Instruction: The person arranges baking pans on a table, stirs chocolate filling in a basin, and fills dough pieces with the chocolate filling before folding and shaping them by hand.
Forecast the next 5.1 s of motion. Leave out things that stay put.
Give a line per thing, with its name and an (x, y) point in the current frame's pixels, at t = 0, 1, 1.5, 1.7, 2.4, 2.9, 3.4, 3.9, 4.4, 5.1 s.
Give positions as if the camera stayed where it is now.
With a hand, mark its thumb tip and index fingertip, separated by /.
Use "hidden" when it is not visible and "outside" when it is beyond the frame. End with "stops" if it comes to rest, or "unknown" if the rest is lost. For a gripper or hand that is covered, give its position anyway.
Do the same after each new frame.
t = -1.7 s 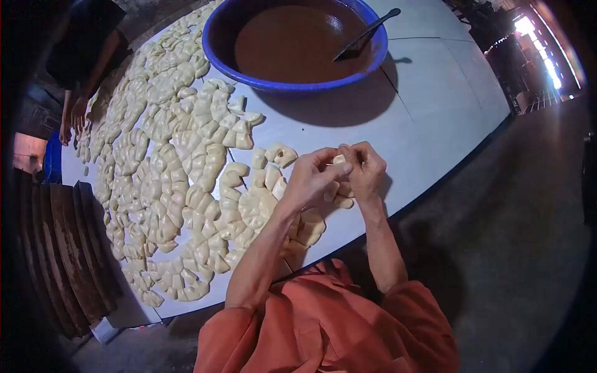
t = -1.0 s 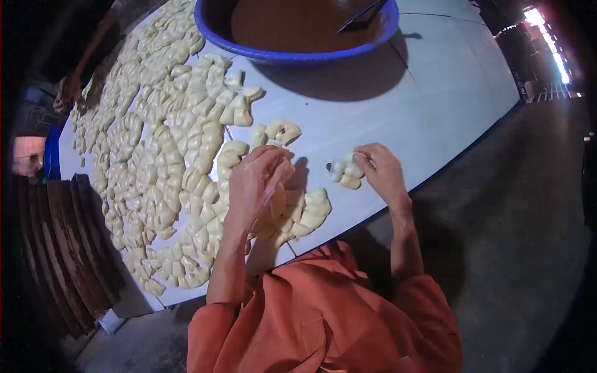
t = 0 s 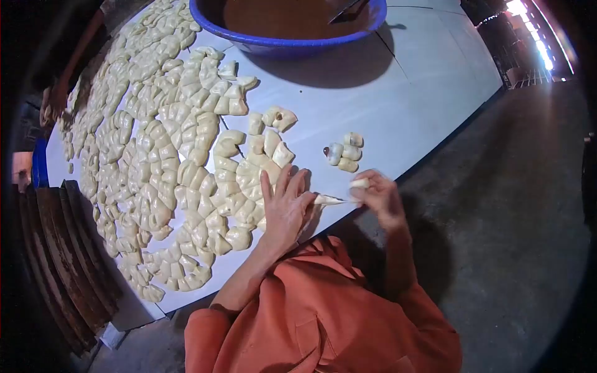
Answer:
small pale dough piece: (359, 184) (351, 173) (347, 168) (350, 166) (347, 145) (315, 124) (305, 95) (283, 36) (299, 6) (318, 92)
left hand: (316, 206)/(313, 194) (333, 182)/(330, 137) (325, 187)/(322, 151) (321, 134)/(295, 87) (298, 119)/(287, 98) (301, 127)/(301, 126) (329, 104)/(307, 73) (276, 142)/(266, 128) (288, 113)/(277, 93) (300, 91)/(302, 91)
right hand: (351, 192)/(350, 182) (345, 174)/(338, 147) (345, 172)/(339, 144) (348, 173)/(345, 142) (345, 148)/(344, 127) (318, 122)/(321, 116) (317, 78)/(318, 70) (287, 32)/(290, 31) outside/(291, 2) (322, 102)/(330, 78)

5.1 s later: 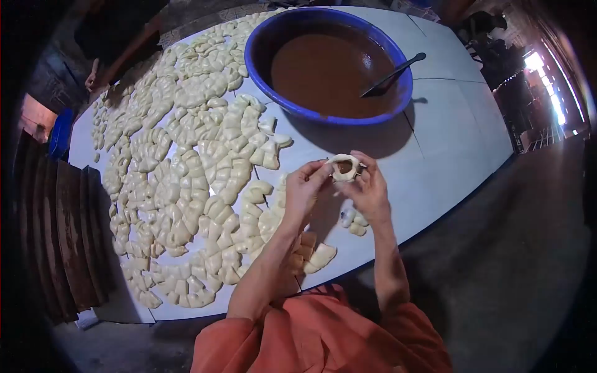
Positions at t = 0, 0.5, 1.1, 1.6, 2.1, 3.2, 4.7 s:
small pale dough piece: (343, 168) (338, 191) (354, 200) (362, 218) (376, 222) hidden (375, 218)
small pale dough piece: hidden hidden hidden (308, 180) (308, 180) (329, 190) (344, 100)
left hand: (329, 164)/(330, 162) (341, 167)/(341, 168) (353, 193)/(357, 186) (361, 204)/(361, 213) (346, 208)/(340, 198) (302, 184)/(306, 172) (335, 184)/(315, 153)
right hand: (345, 176)/(355, 155) (343, 186)/(341, 175) (358, 188)/(364, 185) (367, 215)/(368, 210) (379, 220)/(383, 208) (331, 189)/(335, 185) (350, 84)/(351, 86)

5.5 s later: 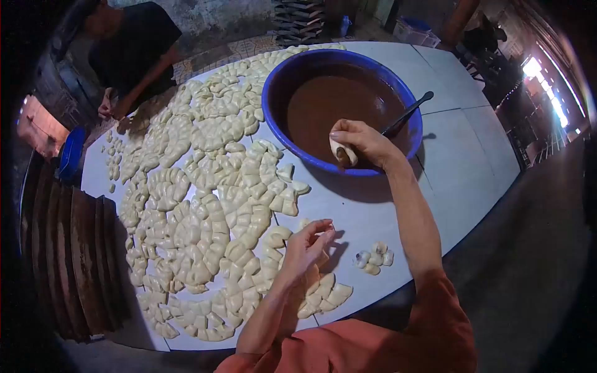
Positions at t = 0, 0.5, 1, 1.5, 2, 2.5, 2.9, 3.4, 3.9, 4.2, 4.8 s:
small pale dough piece: (342, 151) (351, 222) (337, 239) (345, 259) (346, 259) (348, 276) (351, 283) (378, 285) (390, 269) stops
left hand: (331, 230)/(330, 220) (335, 218)/(344, 217) (336, 238)/(335, 230) (343, 244)/(345, 242) (342, 257)/(343, 248) (344, 268)/(349, 263) (344, 275)/(344, 273) (370, 276)/(366, 273) (374, 257)/(368, 247) (372, 257)/(368, 245) (350, 256)/(354, 242)
right hand: (333, 135)/(335, 140) (367, 201)/(362, 197) (340, 245)/(343, 236) (351, 254)/(345, 248) (344, 260)/(346, 248) (351, 261)/(356, 261) (350, 281)/(354, 276) (375, 290)/(381, 281) (389, 265)/(396, 260) (390, 266)/(395, 263) (390, 251)/(390, 240)

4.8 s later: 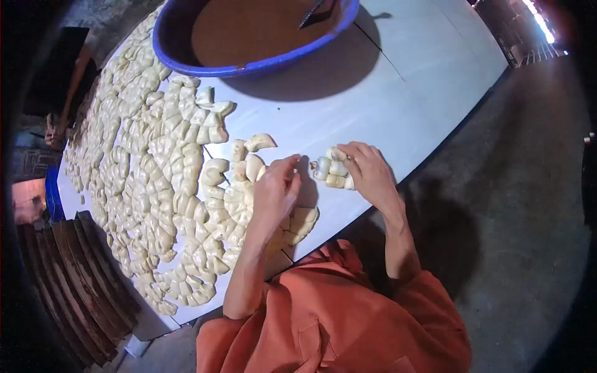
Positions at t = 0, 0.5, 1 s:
right hand: (351, 156)/(348, 141) (333, 180)/(351, 143) (319, 177)/(322, 155)

